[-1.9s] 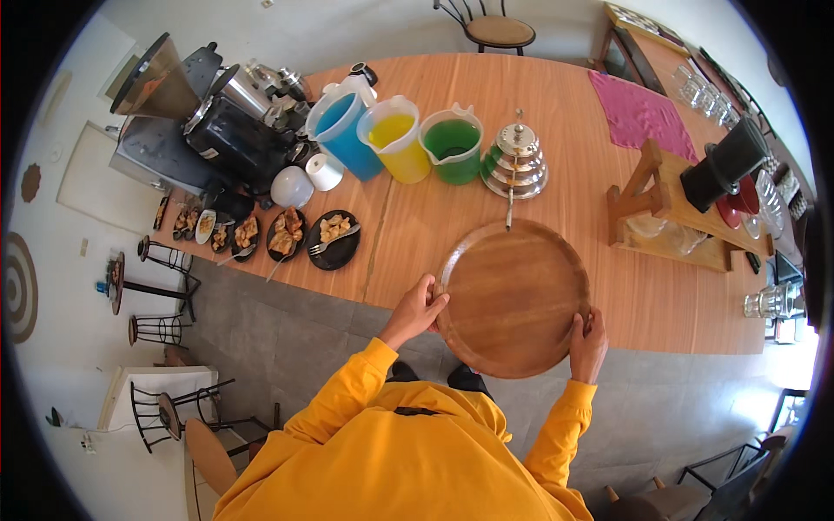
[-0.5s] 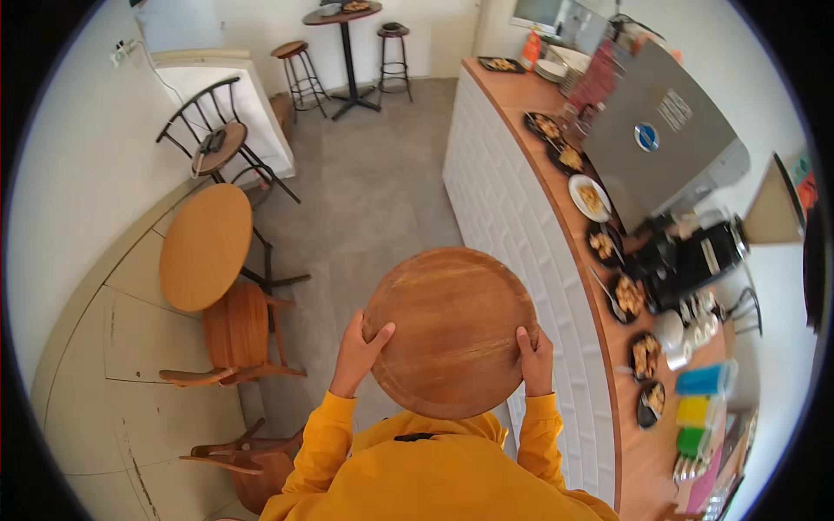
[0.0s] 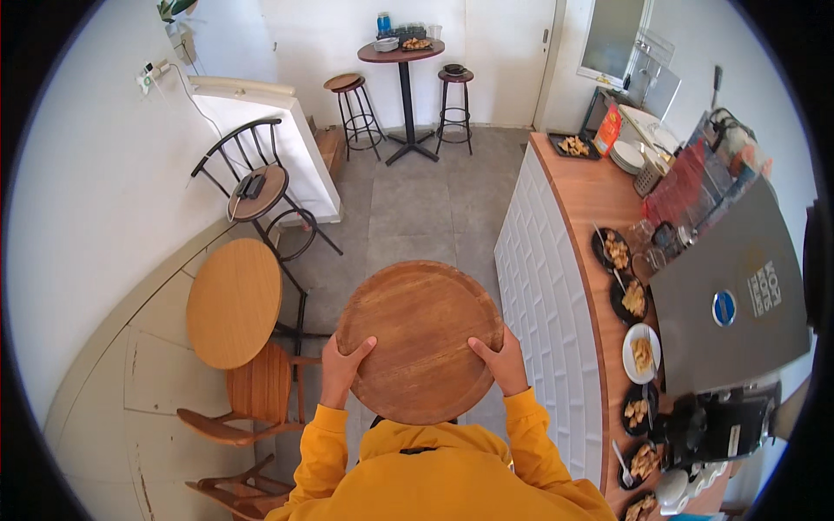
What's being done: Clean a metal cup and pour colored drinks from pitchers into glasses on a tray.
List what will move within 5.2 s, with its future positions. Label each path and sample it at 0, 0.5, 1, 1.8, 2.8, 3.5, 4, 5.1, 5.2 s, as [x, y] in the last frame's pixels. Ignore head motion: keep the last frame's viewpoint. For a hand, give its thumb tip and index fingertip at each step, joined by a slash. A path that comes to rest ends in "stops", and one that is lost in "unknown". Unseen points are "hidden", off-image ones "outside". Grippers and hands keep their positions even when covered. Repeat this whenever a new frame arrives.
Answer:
round wooden tray: [420, 341] [428, 228] [428, 168] [462, 110] [526, 89] [560, 85] [587, 91] [657, 137] [661, 139]
left hand: [374, 337]/[359, 327] [387, 220]/[384, 218] [386, 162]/[390, 162] [426, 104]/[433, 107] [502, 76]/[510, 78] [553, 74]/[556, 78] [586, 82]/[588, 87] [661, 131]/[665, 138] [665, 135]/[669, 142]
right hand: [471, 339]/[481, 320] [462, 233]/[486, 228] [463, 168]/[475, 170] [502, 112]/[505, 114] [553, 103]/[557, 105] [574, 96]/[579, 100] [592, 99]/[600, 109] [650, 138]/[663, 151] [654, 140]/[666, 152]

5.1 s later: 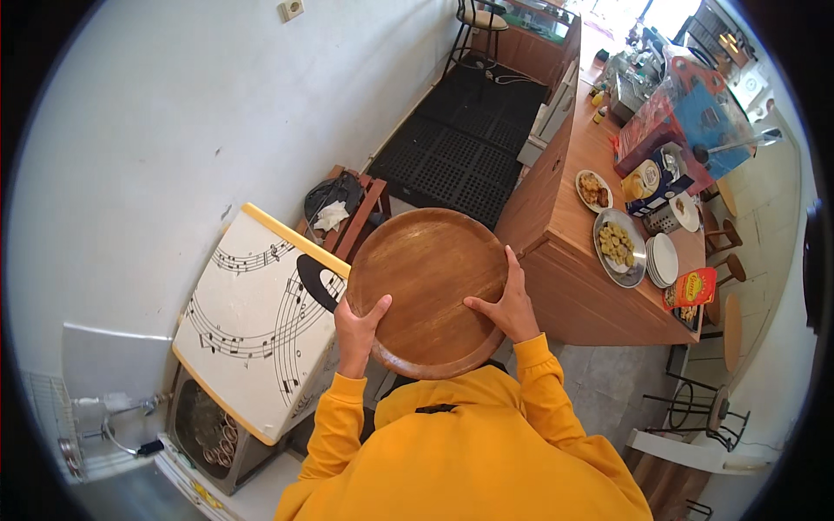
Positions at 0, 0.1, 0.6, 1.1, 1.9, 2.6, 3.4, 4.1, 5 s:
round wooden tray: [429, 293] [422, 279] [435, 205] [490, 131] [499, 58] [535, 29] [559, 24] [592, 42] [601, 45]
left hand: [391, 298]/[372, 281] [386, 281]/[368, 265] [400, 209]/[384, 199] [452, 132]/[438, 128] [471, 51]/[470, 57] [511, 20]/[514, 26] [551, 17]/[553, 22] [582, 36]/[580, 38] [590, 44]/[598, 47]
right hand: [467, 302]/[512, 247] [463, 291]/[509, 239] [477, 223]/[512, 187] [525, 158]/[551, 139] [534, 87]/[546, 84] [561, 55]/[569, 56] [569, 43]/[578, 49] [595, 58]/[606, 61] [588, 54]/[600, 57]

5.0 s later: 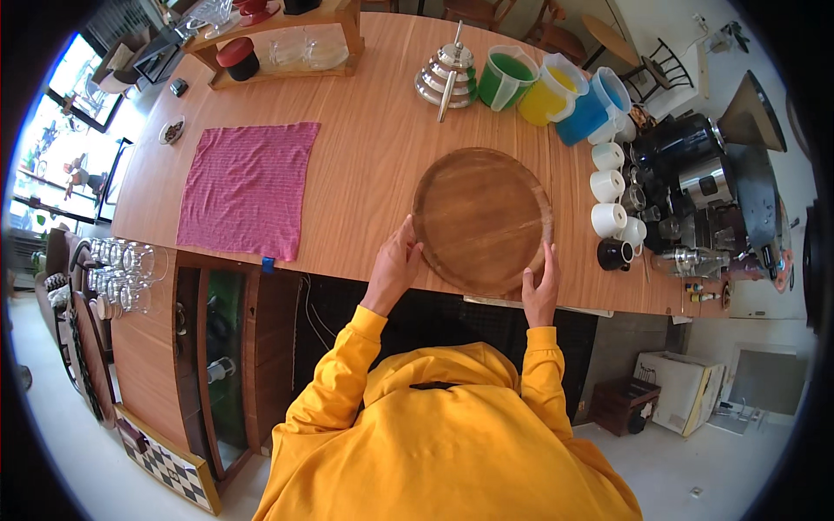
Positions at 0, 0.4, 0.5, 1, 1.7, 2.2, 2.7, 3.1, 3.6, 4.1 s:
clear faceted drinking glass: [136, 297] [136, 297] [136, 297] [136, 297] [136, 297] [136, 297] [157, 284] [281, 244] [441, 223] [472, 217]
clear faceted drinking glass: [146, 262] [146, 262] [146, 262] [146, 262] [146, 262] [149, 259] [261, 199] [459, 246] [517, 192] [511, 181]
left hand: [421, 246]/[411, 214] [411, 260]/[407, 231] [408, 273]/[410, 249] [274, 274]/[285, 272] [152, 292]/[128, 280] [156, 300]/[132, 283] [146, 299]/[151, 280] [248, 254]/[295, 234] [442, 267]/[431, 203] [466, 251]/[457, 195]
right hand: [528, 269]/[547, 241] [525, 269]/[540, 247] [519, 271]/[532, 249] [423, 258]/[414, 249] [152, 260]/[127, 262] [155, 258]/[137, 256] [281, 210]/[281, 202] [429, 257]/[477, 231] [484, 212]/[518, 189] [484, 212]/[510, 177]

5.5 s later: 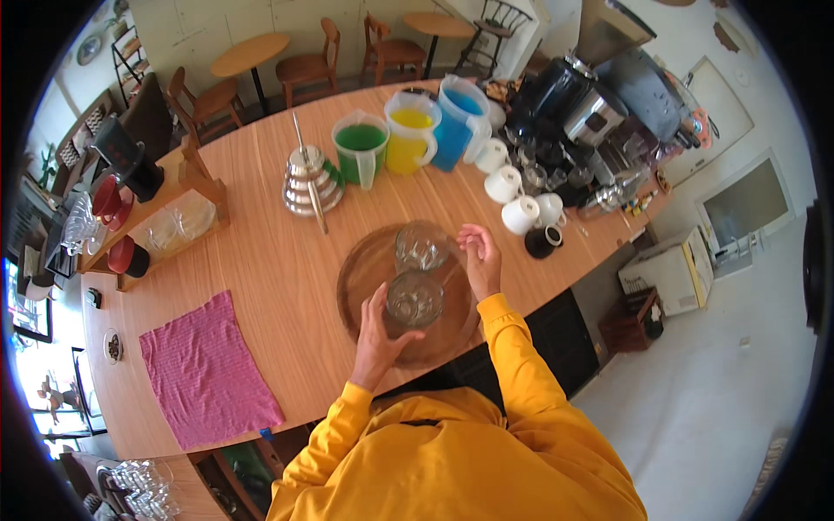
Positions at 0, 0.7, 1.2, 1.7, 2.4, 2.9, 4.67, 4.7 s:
plastic pitcher of blue drink: [457, 124] [457, 124] [455, 127] [463, 142] [505, 178] [522, 249] [519, 318] [519, 319]
left hand: [421, 334]/[384, 286] [362, 329]/[351, 312] [362, 328]/[351, 312] [365, 329]/[356, 313] [365, 330]/[355, 314] [427, 331]/[376, 293] [446, 347]/[388, 289] [446, 347]/[388, 289]
right hand: [465, 237]/[463, 223] [470, 119]/[455, 137] [471, 112]/[463, 133] [492, 132]/[486, 159] [570, 183]/[559, 217] [602, 247]/[589, 279] [582, 313]/[593, 338] [582, 314]/[593, 338]

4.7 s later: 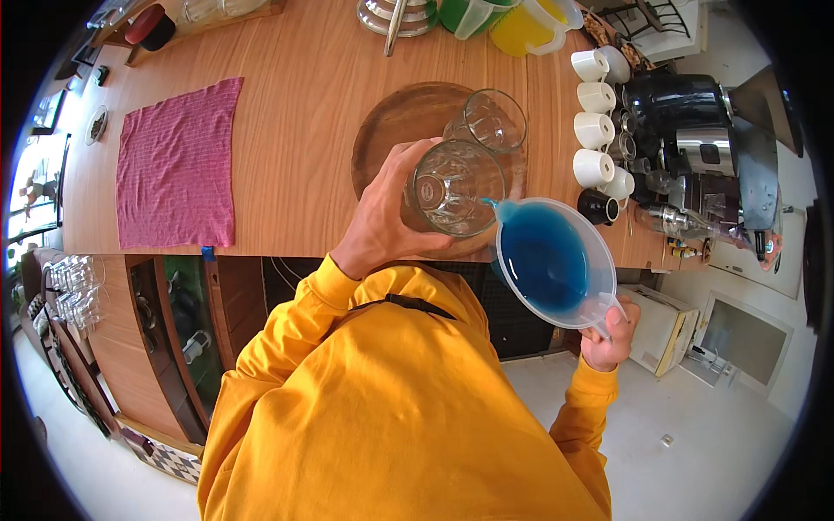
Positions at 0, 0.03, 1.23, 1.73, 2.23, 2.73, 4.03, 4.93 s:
plastic pitcher of blue drink: [551, 263] [551, 263] [549, 261] [559, 261] [590, 266] [619, 279] [640, 277] [618, 272]
left hand: [460, 243]/[435, 139] [459, 243]/[435, 140] [449, 238]/[437, 149] [443, 231]/[431, 152] [444, 228]/[430, 154] stops
right hand: [617, 306]/[602, 337] [617, 307]/[602, 337] [613, 307]/[603, 328] [629, 304]/[613, 331] [663, 320]/[656, 327] [700, 339]/[684, 341] [723, 345]/[710, 336] [711, 328]/[695, 334]

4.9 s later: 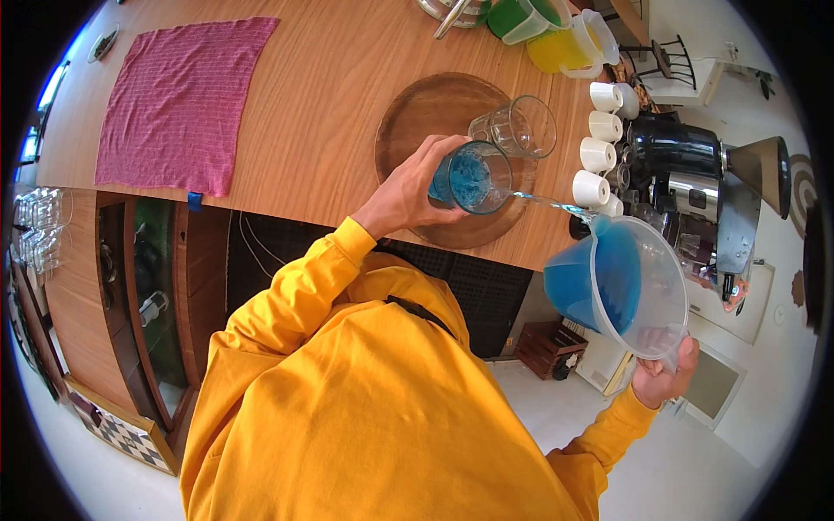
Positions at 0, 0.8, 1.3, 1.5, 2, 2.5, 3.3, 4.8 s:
clear faceted drinking glass: [472, 177] [462, 171] [453, 166] [445, 167] [445, 172] [444, 169] [442, 160] [444, 133]
plastic pitcher of blue drink: [616, 284] [629, 234] [632, 144] [625, 122] [617, 92] [618, 82] stops
left hand: [461, 217]/[468, 139] [447, 202]/[458, 137] [435, 197]/[433, 135] [426, 197]/[423, 147] [425, 195]/[423, 151] [425, 194]/[422, 150] [436, 192]/[427, 146] [434, 177]/[418, 120]
right hand: [688, 344]/[673, 348] [680, 299]/[645, 318] [662, 183]/[634, 191] [652, 152]/[626, 158] [648, 117]/[624, 118] [651, 108]/[628, 111] [636, 116]/[636, 117] [541, 153]/[544, 111]

